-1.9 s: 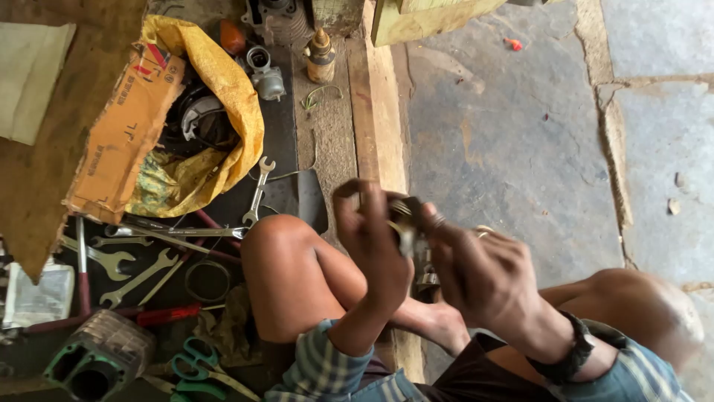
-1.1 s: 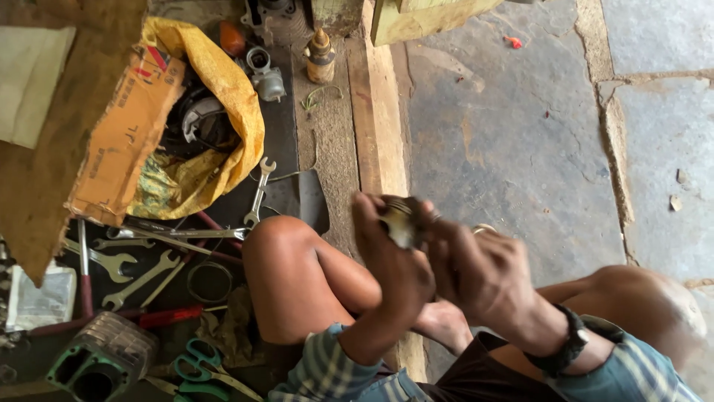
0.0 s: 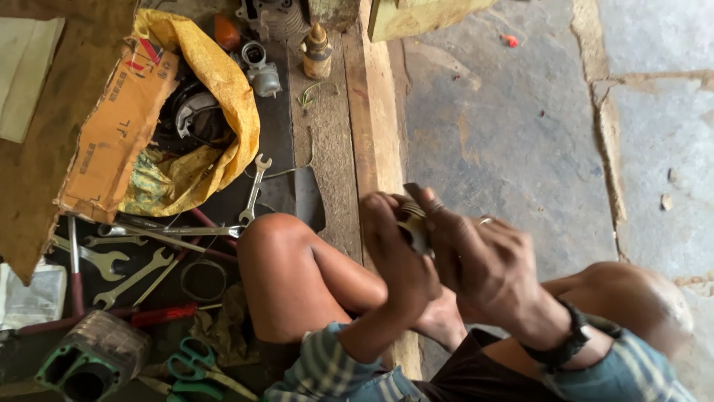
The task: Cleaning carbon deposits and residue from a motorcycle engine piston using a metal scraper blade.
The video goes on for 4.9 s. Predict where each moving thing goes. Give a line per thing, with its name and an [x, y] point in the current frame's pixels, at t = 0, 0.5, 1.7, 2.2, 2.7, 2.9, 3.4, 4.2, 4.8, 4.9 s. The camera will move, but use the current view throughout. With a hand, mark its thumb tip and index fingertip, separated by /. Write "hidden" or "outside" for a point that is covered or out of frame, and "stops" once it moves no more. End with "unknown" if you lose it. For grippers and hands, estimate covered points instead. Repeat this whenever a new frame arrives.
grooved metal engine piston: [411, 223] [390, 215] [406, 218] [420, 216] [377, 207] [377, 206] [400, 216] [397, 212] [371, 214] [400, 218]
flat metal scraper blade: [417, 195] [411, 209] [422, 190] [434, 188] [394, 201] [393, 199] [411, 188] [408, 194] [397, 207] [405, 210]
left hand: [369, 204]/[399, 217] [353, 190]/[372, 194] [425, 196]/[377, 153] [399, 195]/[415, 188] [357, 183]/[373, 190] [396, 196]/[378, 195] [401, 202]/[395, 194] [405, 201]/[383, 181] [349, 181]/[345, 161] [420, 200]/[378, 176]
right hand: [435, 230]/[431, 191] [434, 242]/[427, 214] [446, 227]/[442, 206] [447, 219]/[448, 184] [418, 245]/[410, 211] [417, 250]/[413, 208] [425, 235]/[423, 183] [431, 244]/[429, 194] [427, 257]/[418, 212] [439, 251]/[426, 207]

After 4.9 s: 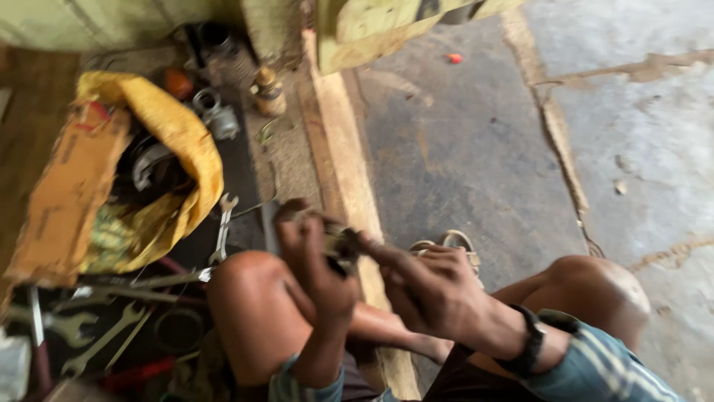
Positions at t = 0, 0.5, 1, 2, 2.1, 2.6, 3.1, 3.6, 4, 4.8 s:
grooved metal engine piston: [340, 248] [355, 254] [336, 246] [327, 242] [317, 242] [358, 245] [365, 305] [364, 312] [362, 309] [380, 340]
flat metal scraper blade: [353, 238] [362, 235] [349, 239] [342, 241] [340, 244] [391, 268] [460, 197] [443, 203] [429, 202] [419, 206]
left hand: [357, 228]/[314, 211] [323, 227]/[322, 208] [342, 240]/[305, 221] [285, 233]/[314, 231] [274, 236]/[309, 228] [301, 262]/[334, 223] [300, 299]/[349, 261] [301, 297]/[354, 266] [320, 287]/[347, 269] [322, 349]/[364, 287]
right hand: [392, 272]/[369, 233] [395, 266]/[377, 229] [381, 275]/[362, 235] [367, 285]/[358, 245] [367, 285]/[356, 248] [411, 278]/[416, 258] [468, 220]/[488, 179] [453, 223]/[469, 182] [441, 222]/[452, 183] [431, 226]/[439, 187]

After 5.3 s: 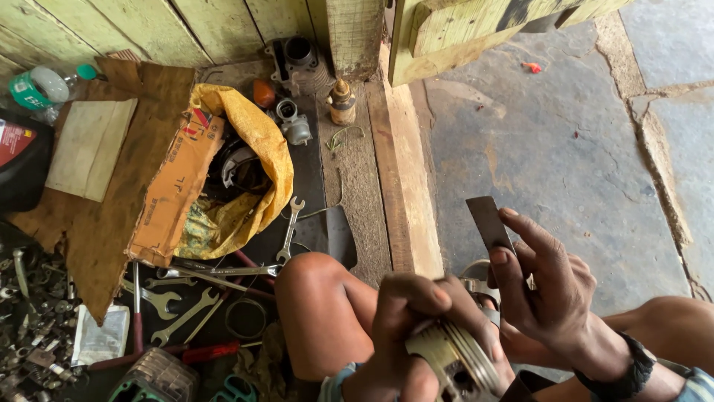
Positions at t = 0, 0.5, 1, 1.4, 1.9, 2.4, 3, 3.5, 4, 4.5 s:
grooved metal engine piston: [455, 361] [424, 318] [399, 289] [403, 293] [405, 302] [406, 309] [407, 272] [406, 226] [396, 230] [423, 236]
flat metal scraper blade: [490, 227] [487, 227] [481, 262] [462, 292] [457, 317] [458, 320] [454, 281] [438, 222] [417, 226] [428, 221]
left hand: [427, 370]/[443, 293] [402, 366]/[408, 244] [355, 309]/[390, 229] [379, 320]/[385, 225] [401, 364]/[380, 226] [416, 376]/[379, 233] [402, 294]/[387, 211] [359, 200]/[400, 201] [357, 206]/[389, 209] [392, 210]/[409, 208]
right hand: [501, 248]/[514, 209] [497, 248]/[509, 210] [494, 277]/[504, 244] [488, 307]/[492, 288] [486, 320]/[489, 311] [482, 322]/[486, 315] [474, 287]/[465, 273] [454, 250]/[443, 216] [441, 258]/[428, 230] [447, 248]/[437, 227]

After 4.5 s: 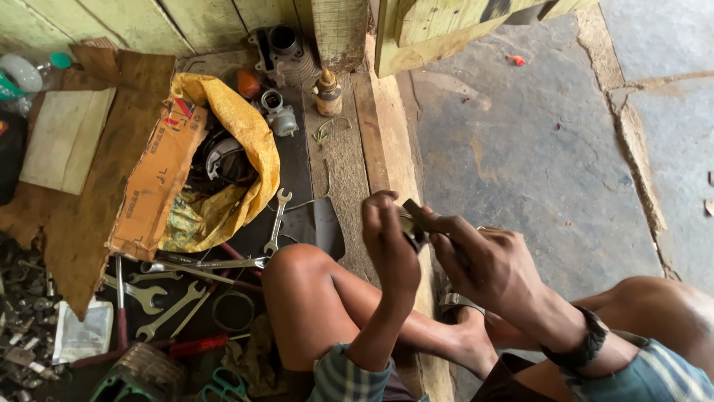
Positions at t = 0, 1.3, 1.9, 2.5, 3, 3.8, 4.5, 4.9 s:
grooved metal engine piston: [412, 229] [396, 234] [418, 236] [408, 234] [406, 234] [385, 238] [397, 246] [393, 244]
flat metal scraper blade: [416, 213] [419, 226] [424, 211] [415, 218] [414, 218] [402, 232] [406, 237] [411, 239]
left hand: [379, 202]/[397, 200] [403, 206]/[381, 180] [440, 221]/[382, 167] [391, 202]/[368, 170] [376, 201]/[373, 180] [344, 227]/[368, 217] [348, 235]/[378, 229] [339, 231]/[366, 221]
right hand: [435, 241]/[426, 219] [437, 250]/[424, 225] [445, 241]/[440, 217] [435, 243]/[424, 229] [436, 245]/[428, 231] [427, 260]/[413, 227] [426, 266]/[413, 235] [432, 263]/[422, 243]

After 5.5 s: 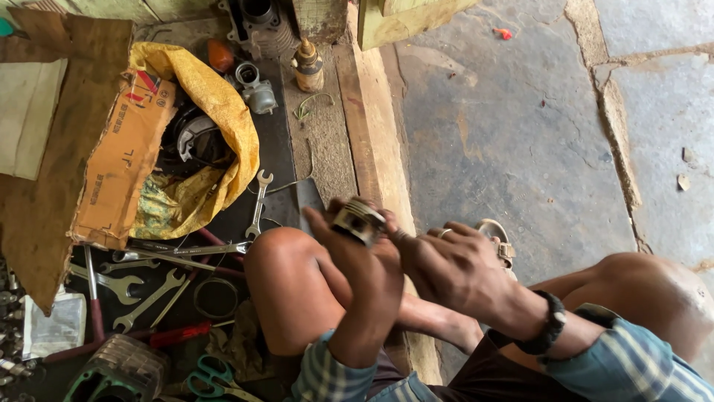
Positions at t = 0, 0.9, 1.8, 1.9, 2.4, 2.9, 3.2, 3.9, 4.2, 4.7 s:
grooved metal engine piston: [359, 221] [383, 229] [368, 220] [402, 227] [386, 222] [408, 232] [409, 240] [371, 226] [384, 235] [382, 232]
flat metal scraper blade: [383, 228] [395, 215] [389, 213] [398, 202] [397, 206] [404, 197] [417, 207] [387, 216] stops
left hand: [305, 212]/[345, 206] [328, 213]/[354, 200] [326, 200]/[348, 188] [362, 203]/[371, 189] [356, 206]/[341, 155] [412, 226]/[356, 164] [341, 257]/[348, 169] [334, 185]/[348, 183] [323, 188]/[344, 176] [323, 196]/[340, 164]
right hand: [404, 258]/[400, 239] [420, 246]/[408, 219] [417, 250]/[407, 226] [426, 228]/[425, 221] [430, 233]/[422, 223] [428, 226]/[421, 207] [442, 236]/[434, 206] [435, 263]/[406, 218] [434, 254]/[410, 220] [439, 256]/[417, 229]

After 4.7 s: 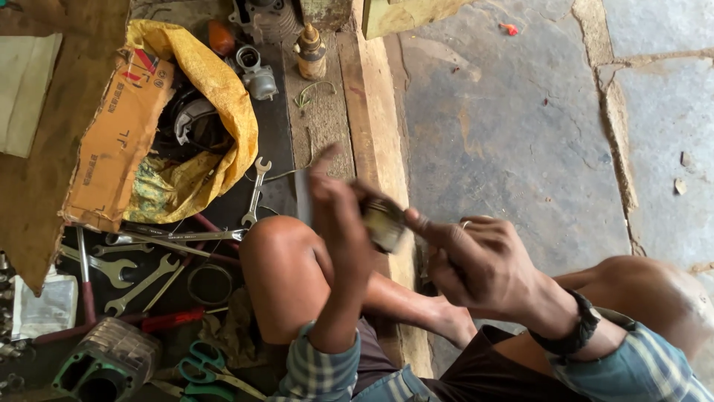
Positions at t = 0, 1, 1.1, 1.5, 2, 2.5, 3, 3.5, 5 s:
grooved metal engine piston: [383, 223] [363, 211] [364, 213] [364, 216] [376, 225] [407, 210] [397, 209] [399, 231] [396, 264]
flat metal scraper blade: [393, 209] [386, 208] [386, 208] [383, 208] [390, 220] [433, 183] [415, 193] [565, 156] [499, 189]
left hand: [324, 185]/[341, 152] [300, 185]/[335, 169] [299, 191]/[336, 173] [300, 204]/[339, 183] [319, 203]/[361, 193] [374, 208]/[412, 179] [355, 191]/[392, 195] [352, 219]/[405, 198] [333, 251]/[418, 249]
right hand: [440, 250]/[419, 222] [429, 248]/[408, 215] [430, 244]/[408, 220] [421, 245]/[408, 219] [419, 251]/[403, 225] [452, 213]/[448, 175] [436, 228]/[437, 209] [531, 197]/[585, 156] [501, 216]/[538, 180]

